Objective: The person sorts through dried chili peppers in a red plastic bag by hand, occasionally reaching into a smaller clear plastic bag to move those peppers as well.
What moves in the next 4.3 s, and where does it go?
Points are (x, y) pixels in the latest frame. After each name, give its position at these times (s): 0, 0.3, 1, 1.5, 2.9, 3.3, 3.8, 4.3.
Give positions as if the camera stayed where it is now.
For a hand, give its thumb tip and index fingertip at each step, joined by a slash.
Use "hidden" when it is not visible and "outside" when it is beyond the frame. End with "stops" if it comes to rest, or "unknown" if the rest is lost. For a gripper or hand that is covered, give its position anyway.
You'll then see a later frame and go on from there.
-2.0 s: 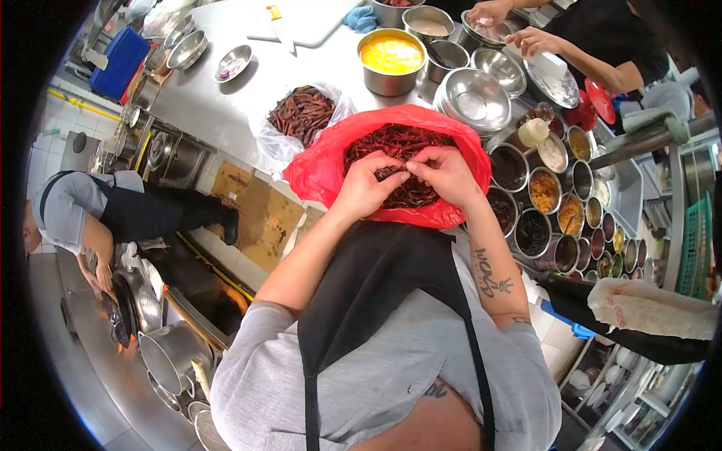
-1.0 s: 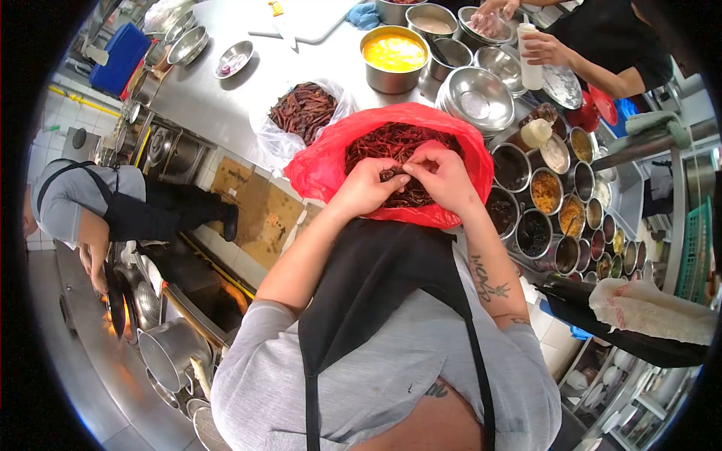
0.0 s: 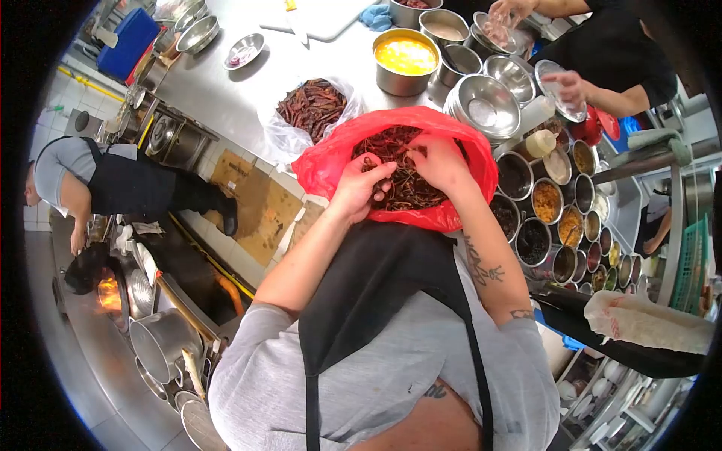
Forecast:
handful of dried chilies: (378, 180) (388, 167) (399, 179) (384, 150) (394, 163) (397, 165) (396, 164) (392, 170)
left hand: (392, 164)/(383, 168) (409, 171)/(405, 161) (416, 187)/(407, 178) (406, 148)/(403, 150) (408, 165)/(406, 155) (416, 172)/(414, 165) (416, 172)/(412, 165) (411, 177)/(411, 175)
right hand: (413, 154)/(410, 147) (411, 164)/(411, 161) (430, 144)/(428, 139) (417, 171)/(419, 171) (415, 158)/(412, 154) (420, 161)/(419, 162) (420, 163)/(418, 162) (425, 158)/(419, 165)

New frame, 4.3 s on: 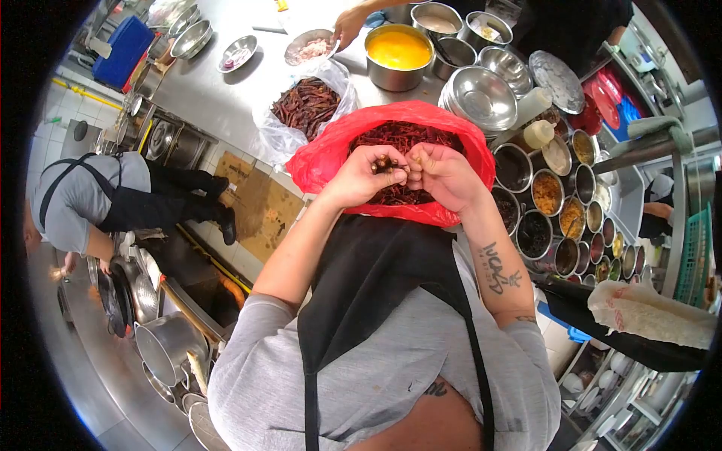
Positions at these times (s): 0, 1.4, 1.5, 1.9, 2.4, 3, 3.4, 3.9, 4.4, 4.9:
handful of dried chilies: (386, 166) (384, 161) (386, 162) (384, 164) (361, 155) (354, 154) (386, 161) (377, 152) (369, 144) (361, 147)
left hand: (406, 172)/(405, 170) (405, 166)/(400, 160) (407, 171)/(399, 163) (405, 172)/(398, 167) (380, 148)/(378, 150) (375, 147)/(372, 155) (402, 165)/(399, 157) (401, 147)/(398, 152) (387, 131)/(389, 139) (381, 142)/(377, 147)
right hand: (419, 152)/(413, 160) (406, 157)/(405, 156) (404, 161)/(404, 159) (413, 154)/(406, 155) (422, 196)/(411, 149) (444, 161)/(442, 140) (420, 164)/(419, 155) (405, 160)/(406, 156) (409, 137)/(407, 137) (425, 166)/(426, 157)

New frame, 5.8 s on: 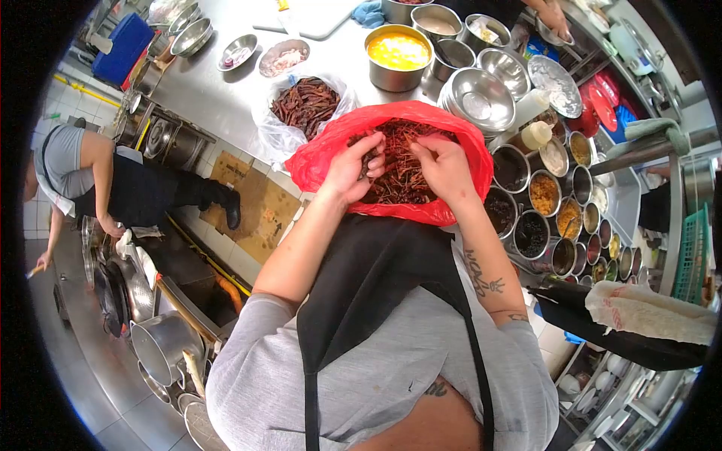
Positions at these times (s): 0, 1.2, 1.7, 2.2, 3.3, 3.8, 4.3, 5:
handful of dried chilies: (368, 159) (371, 150) (363, 157) (345, 159) (378, 150) (370, 147) (365, 151) (381, 166)
left hand: (376, 136)/(380, 139) (376, 129)/(378, 134) (370, 134)/(370, 137) (353, 130)/(352, 138) (403, 150)/(403, 149) (392, 144)/(385, 149) (384, 147)/(382, 150) (397, 147)/(397, 153)
right hand: (415, 147)/(414, 145) (403, 151)/(401, 145) (417, 153)/(414, 145) (395, 180)/(394, 159) (414, 158)/(415, 151) (413, 160)/(417, 159) (403, 167)/(408, 160) (401, 160)/(400, 160)

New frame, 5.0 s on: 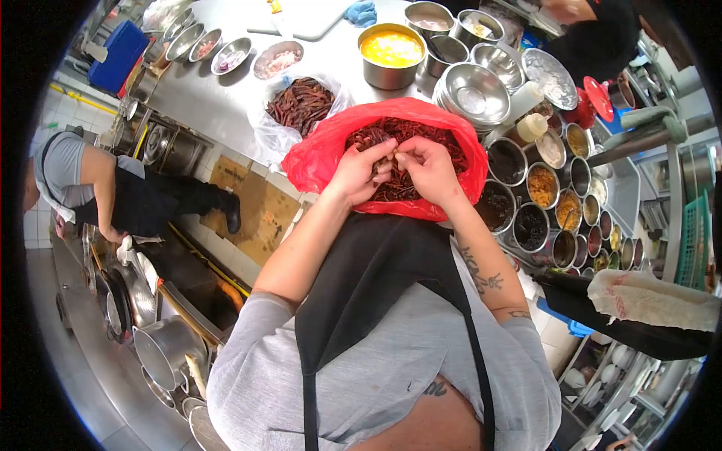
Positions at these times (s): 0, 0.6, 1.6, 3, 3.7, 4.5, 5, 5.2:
handful of dried chilies: (377, 162) (367, 145) (396, 173) (373, 170) (314, 116) hidden hidden hidden
left hand: (392, 143)/(392, 149) (388, 143)/(384, 147) (407, 173)/(405, 165) (378, 148)/(382, 150) (334, 111)/(339, 113) (336, 77)/(333, 74) (370, 208)/(380, 195) (372, 209)/(381, 197)
right hand: (397, 155)/(396, 155) (416, 166)/(419, 160) (411, 164)/(411, 167) (417, 154)/(419, 149) (414, 152)/(415, 151) (410, 175)/(408, 152) (395, 167)/(392, 157) (401, 165)/(400, 154)

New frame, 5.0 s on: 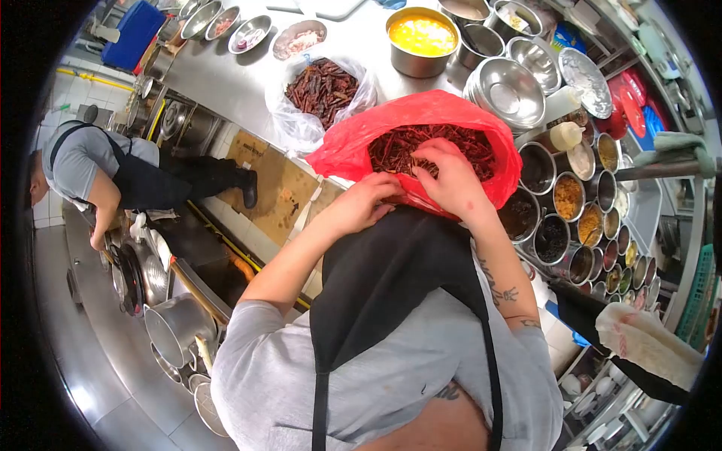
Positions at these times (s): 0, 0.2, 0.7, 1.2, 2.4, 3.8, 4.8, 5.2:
left hand: (391, 208)/(402, 195) (393, 208)/(403, 197) (393, 211)/(407, 205) (391, 211)/(399, 207) (401, 225)/(401, 219) (413, 143)/(419, 133) (430, 129)/(432, 126) (397, 110)/(409, 118)
right hand: (420, 169)/(418, 157) (427, 167)/(426, 155) (431, 164)/(429, 154) (439, 167)/(437, 136) (434, 165)/(433, 126) (439, 162)/(441, 155) (437, 145)/(438, 142) (429, 167)/(426, 160)

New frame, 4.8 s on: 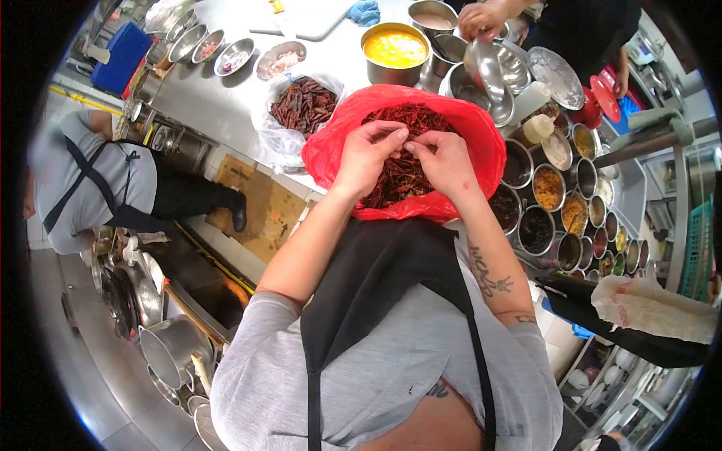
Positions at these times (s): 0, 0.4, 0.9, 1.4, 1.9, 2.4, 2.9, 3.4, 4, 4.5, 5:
small handful of dried chilies: (382, 139) (380, 141) (358, 140) (366, 137) (384, 144) (375, 147) (386, 147) (365, 138) (372, 168) (365, 141) (371, 135)
left hand: (404, 130)/(406, 128) (373, 117)/(384, 123) (377, 137)/(377, 136) (388, 128)/(389, 131) (384, 127)/(388, 135) (396, 149)/(395, 146) (401, 149)/(398, 139) (386, 132)/(381, 128) (385, 148)/(382, 155) (386, 130)/(389, 130) (391, 124)/(393, 133)
right hand: (412, 146)/(413, 144) (406, 166)/(403, 161) (398, 149)/(401, 142) (404, 143)/(405, 140) (407, 162)/(402, 159) (416, 157)/(415, 153) (408, 139)/(406, 141) (425, 117)/(419, 114) (420, 134)/(421, 127) (412, 147)/(409, 142) (422, 122)/(419, 121)

